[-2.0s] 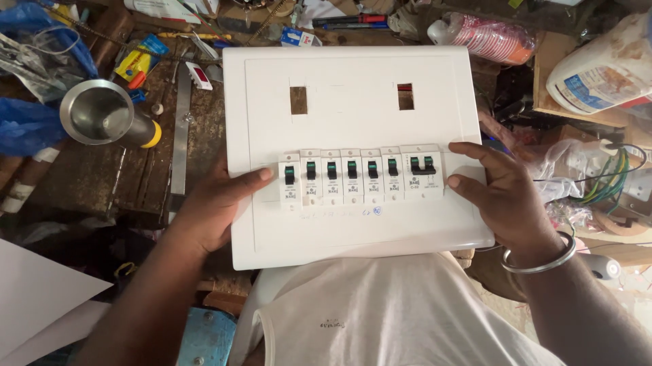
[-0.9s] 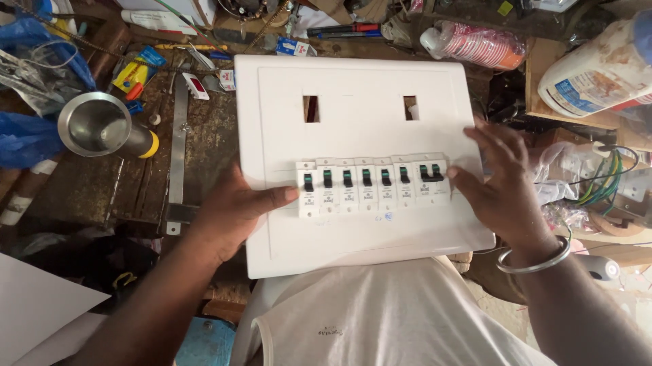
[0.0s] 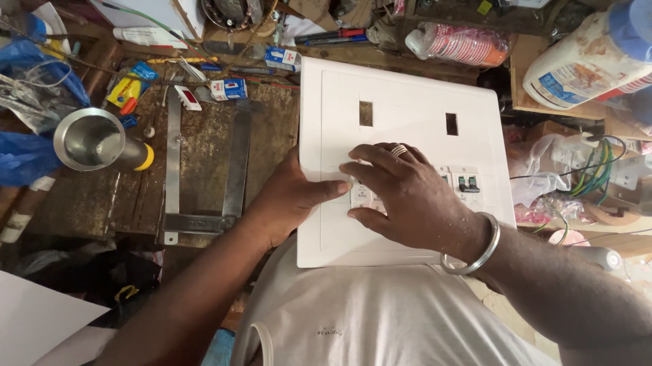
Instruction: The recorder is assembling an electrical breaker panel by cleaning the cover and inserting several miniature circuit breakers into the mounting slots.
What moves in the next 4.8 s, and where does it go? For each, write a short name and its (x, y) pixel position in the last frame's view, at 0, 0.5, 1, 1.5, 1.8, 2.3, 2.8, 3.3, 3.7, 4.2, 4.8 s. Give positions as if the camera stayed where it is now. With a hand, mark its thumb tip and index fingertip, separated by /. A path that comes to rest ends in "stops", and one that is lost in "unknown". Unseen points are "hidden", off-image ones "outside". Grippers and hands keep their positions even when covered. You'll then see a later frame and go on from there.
white plastic panel cover: (403, 168) (402, 171) (399, 173) (396, 174) (396, 174) (396, 177) (395, 179) (395, 181) (395, 181) (399, 184) (387, 184)
double-pole white circuit breaker: (467, 186) (464, 184) (463, 183) (459, 181) (460, 182) (458, 184) (455, 184) (456, 187) (456, 189) (460, 195) (447, 196)
left hand: (347, 187)/(346, 152) (346, 186)/(348, 153) (344, 187)/(346, 156) (345, 187)/(348, 156) (345, 185)/(347, 155) (343, 187)/(346, 158) (343, 188)/(346, 155) (343, 192)/(348, 160) (343, 191)/(346, 159) (348, 195)/(353, 162) (340, 197)/(340, 167)
right hand: (356, 216)/(347, 168) (358, 218)/(352, 172) (356, 224)/(350, 176) (358, 218)/(349, 177) (359, 218)/(350, 178) (357, 219)/(349, 180) (351, 218)/(350, 181) (351, 220)/(352, 185) (352, 224)/(351, 185) (354, 226)/(356, 180) (348, 234)/(346, 176)

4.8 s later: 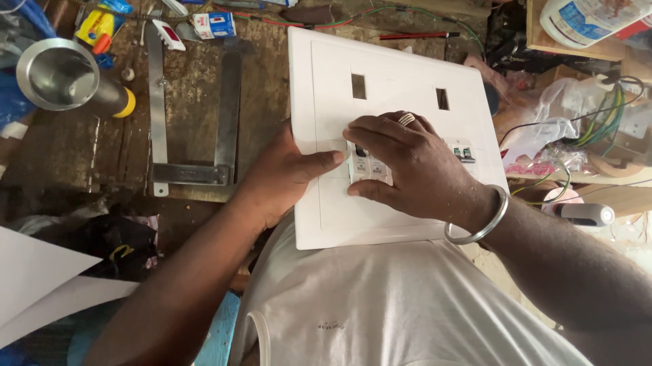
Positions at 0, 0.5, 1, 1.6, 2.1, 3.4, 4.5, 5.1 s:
double-pole white circuit breaker: (463, 155) (455, 152) hidden hidden (452, 154) stops
right hand: (351, 197)/(349, 133) (351, 197)/(346, 139) (354, 198)/(344, 147) (350, 202)/(343, 148) (344, 200)/(344, 141) (345, 198)/(343, 130) (348, 198)/(341, 134) (347, 192)/(340, 136)

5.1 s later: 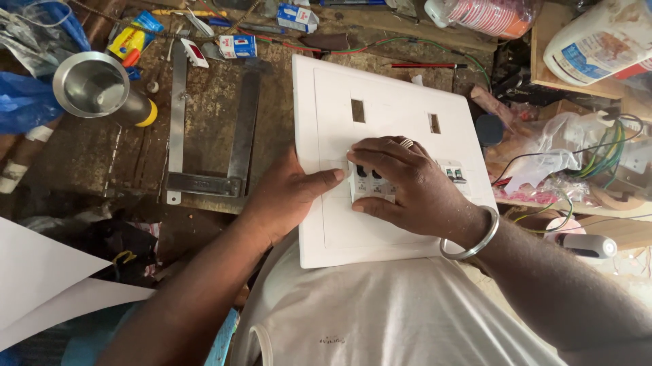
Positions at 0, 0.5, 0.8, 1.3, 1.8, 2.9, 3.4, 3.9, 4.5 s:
right hand: (356, 209)/(353, 156) (357, 212)/(352, 157) (357, 215)/(353, 161) (357, 217)/(353, 165) (355, 213)/(350, 151) (367, 213)/(356, 166) (366, 215)/(353, 168) stops

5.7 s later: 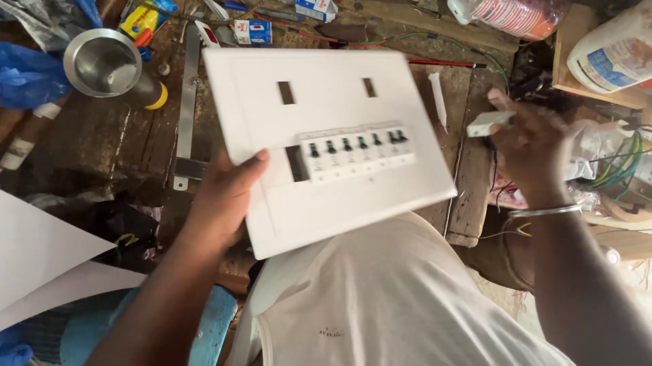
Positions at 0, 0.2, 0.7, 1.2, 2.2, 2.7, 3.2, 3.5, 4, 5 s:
white plastic panel cover: (328, 142) (306, 137) (311, 135) (333, 136) (330, 139) (327, 138) (317, 139) (317, 140) (314, 140) (312, 140)
single white circuit breaker: (489, 124) (453, 139) (437, 143) stops
pair of white circuit breakers: (324, 157) (304, 153) (310, 150) (317, 153) (313, 153) (431, 92) (433, 101) (430, 92) stops
group of three white circuit breakers: (363, 148) (340, 143) (345, 140) hidden hidden (356, 145) (341, 147) (343, 148) (338, 150) (396, 55)
double-pole white circuit breaker: (398, 142) (372, 132) (377, 133) (388, 133) (387, 136) (387, 138) (376, 139) (375, 140) stops
left hand: (267, 156)/(268, 131) (249, 156)/(243, 129) (255, 151)/(249, 127) (270, 151)/(271, 135) (274, 157)/(270, 146) (270, 158)/(264, 141) (257, 157)/(256, 143) (259, 159)/(255, 145) (259, 160)/(255, 148) (254, 162)/(252, 144)
right hand: (494, 131)/(505, 107) (457, 150)/(469, 132) (405, 157)/(414, 123) (322, 189)/(298, 158) (323, 178)/(296, 157) (432, 101)/(435, 67) (437, 122)/(426, 95) (382, 143)/(368, 100) (340, 177)/(319, 158) (392, 75)/(386, 39)

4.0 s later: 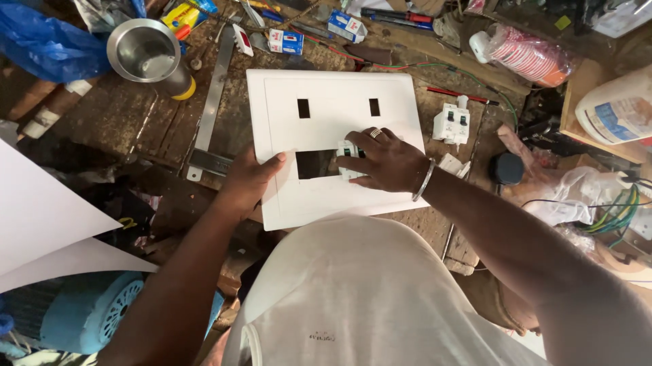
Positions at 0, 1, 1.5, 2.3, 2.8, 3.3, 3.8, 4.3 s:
white plastic panel cover: (338, 144) (336, 144) (333, 142) (310, 146) (220, 203) (269, 228) (316, 251) (325, 247)
group of three white circuit breakers: (354, 160) (421, 81) (436, 85) stops
double-pole white circuit breaker: (392, 155) (389, 154) (383, 155) (427, 126) (427, 126) (427, 126) hidden hidden
left hand: (285, 155)/(280, 143) (280, 155)/(277, 140) (278, 154)/(277, 143) (236, 168)/(245, 152) (132, 263)/(135, 232) unknown
right hand: (356, 184)/(340, 162) (419, 98)/(418, 64) (387, 179)/(368, 144) (402, 172)/(402, 138) (391, 202)/(388, 171) (349, 146)/(339, 131) (278, 66)/(271, 58) (286, 69)/(282, 61)

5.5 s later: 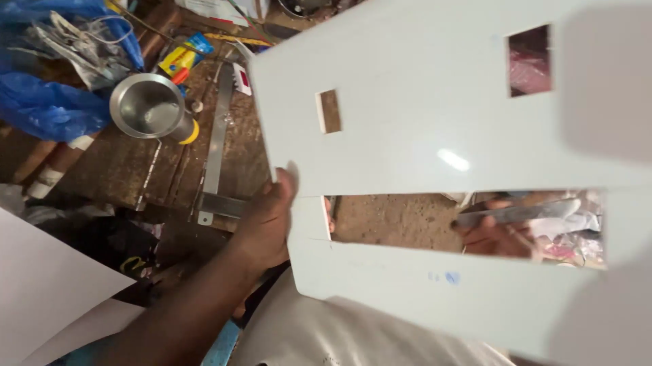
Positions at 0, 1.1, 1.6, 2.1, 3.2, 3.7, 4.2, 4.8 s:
white plastic panel cover: (448, 178) (529, 249) (514, 243) (509, 244) (512, 241) (516, 246) stops
flat steel knife blade: (514, 213) (444, 260) (432, 258) (406, 277) (464, 280) (481, 305) (429, 286) (420, 284)
left hand: (276, 180)/(320, 178) (422, 217)/(442, 196) (419, 215)/(437, 197) (417, 210)/(431, 197) (388, 212)/(419, 189) (403, 218)/(426, 194) (418, 239)/(429, 202) (422, 242)/(431, 199)
right hand: (487, 221)/(483, 212) (476, 258)/(468, 246) (457, 249)/(445, 239) (436, 264)/(422, 258) (503, 280)/(475, 254) (483, 289)/(476, 275) (442, 281)/(446, 269) (437, 289)/(439, 271)

